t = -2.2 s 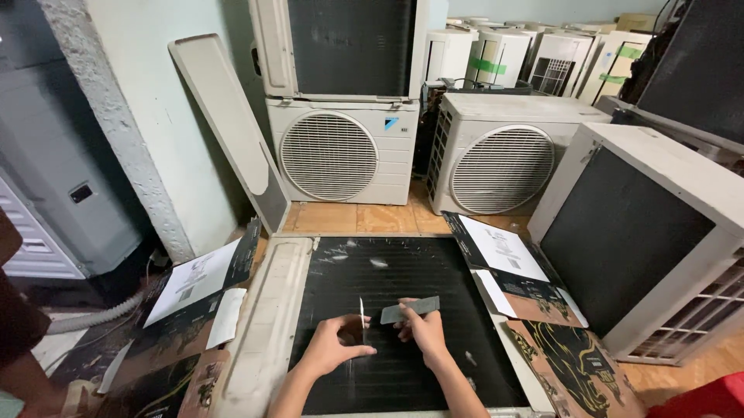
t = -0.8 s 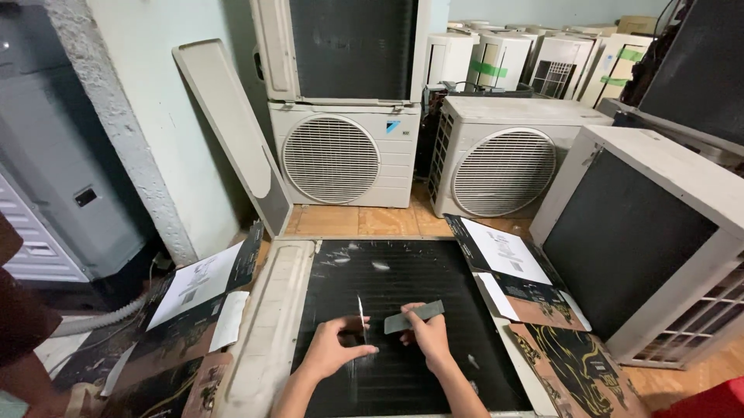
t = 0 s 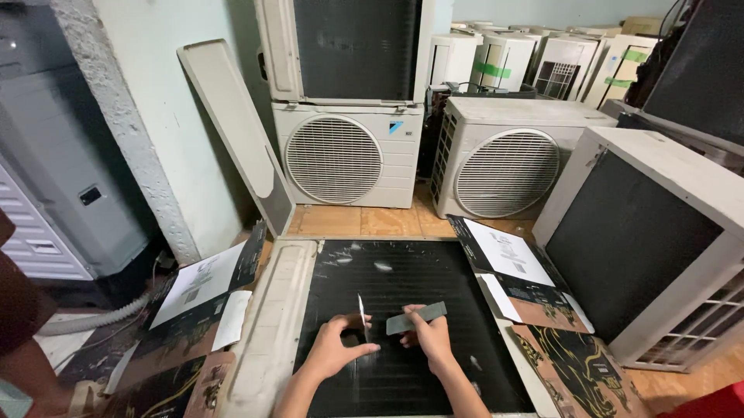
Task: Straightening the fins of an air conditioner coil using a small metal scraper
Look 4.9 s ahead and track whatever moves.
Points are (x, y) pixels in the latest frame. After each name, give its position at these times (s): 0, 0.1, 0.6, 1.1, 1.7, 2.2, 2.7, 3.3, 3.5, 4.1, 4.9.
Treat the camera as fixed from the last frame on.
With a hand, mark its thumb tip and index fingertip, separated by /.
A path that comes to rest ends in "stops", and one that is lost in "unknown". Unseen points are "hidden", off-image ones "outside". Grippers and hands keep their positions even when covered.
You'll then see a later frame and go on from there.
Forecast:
gray rectangular metal scraper: (416, 317) (417, 317) (415, 317) (415, 317) (415, 317) (414, 318) (415, 317) (408, 322) (407, 326) (411, 332) (408, 335)
left hand: (377, 344)/(373, 320) (376, 344)/(372, 319) (375, 343)/(371, 319) (378, 350)/(374, 322) (378, 351)/(375, 327) (377, 354)/(375, 329) (376, 359)/(375, 328) (376, 357)/(376, 332) (377, 361)/(375, 332) (376, 358)/(376, 332) (378, 368)/(375, 340)
right hand: (407, 309)/(403, 310) (406, 308)/(402, 310) (404, 309)/(402, 311) (405, 309)/(402, 310) (404, 309)/(402, 311) (404, 308)/(401, 310) (404, 308)/(401, 310) (394, 316)/(392, 318) (386, 329)/(395, 323) (394, 329)/(399, 327) (390, 331)/(396, 329)

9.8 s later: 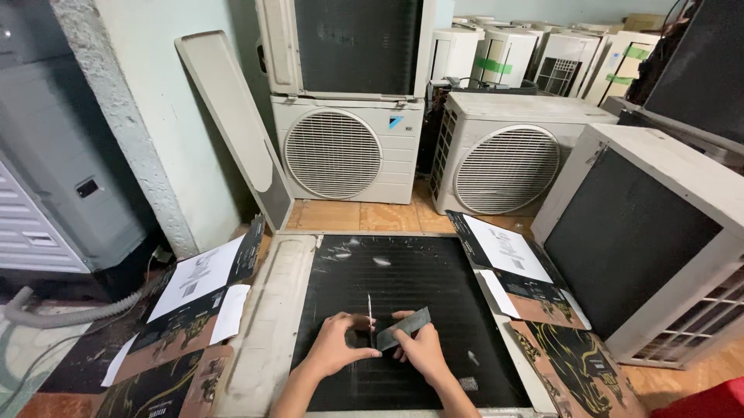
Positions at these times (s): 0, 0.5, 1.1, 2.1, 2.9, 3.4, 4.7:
right hand: (395, 332)/(392, 319) (397, 332)/(393, 319) (394, 330)/(392, 319) (399, 333)/(392, 321) (403, 332)/(396, 317) (402, 330)/(397, 317) (405, 312)/(402, 315)

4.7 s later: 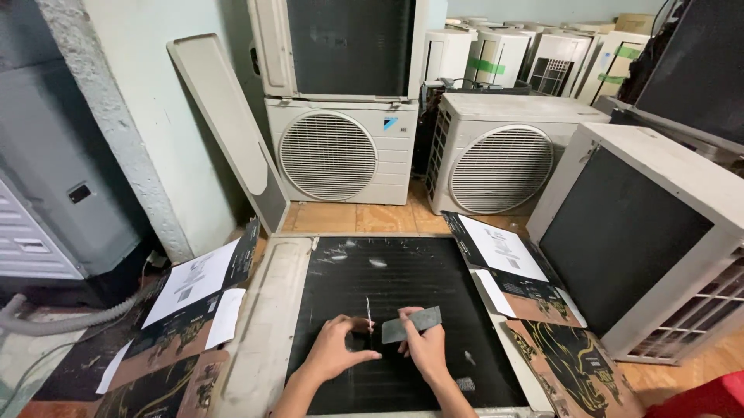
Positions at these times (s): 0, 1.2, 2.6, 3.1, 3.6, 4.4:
right hand: (401, 313)/(398, 316) (423, 305)/(404, 318) (405, 307)/(398, 327) (403, 308)/(397, 329) (404, 307)/(397, 330) (398, 313)/(395, 329)

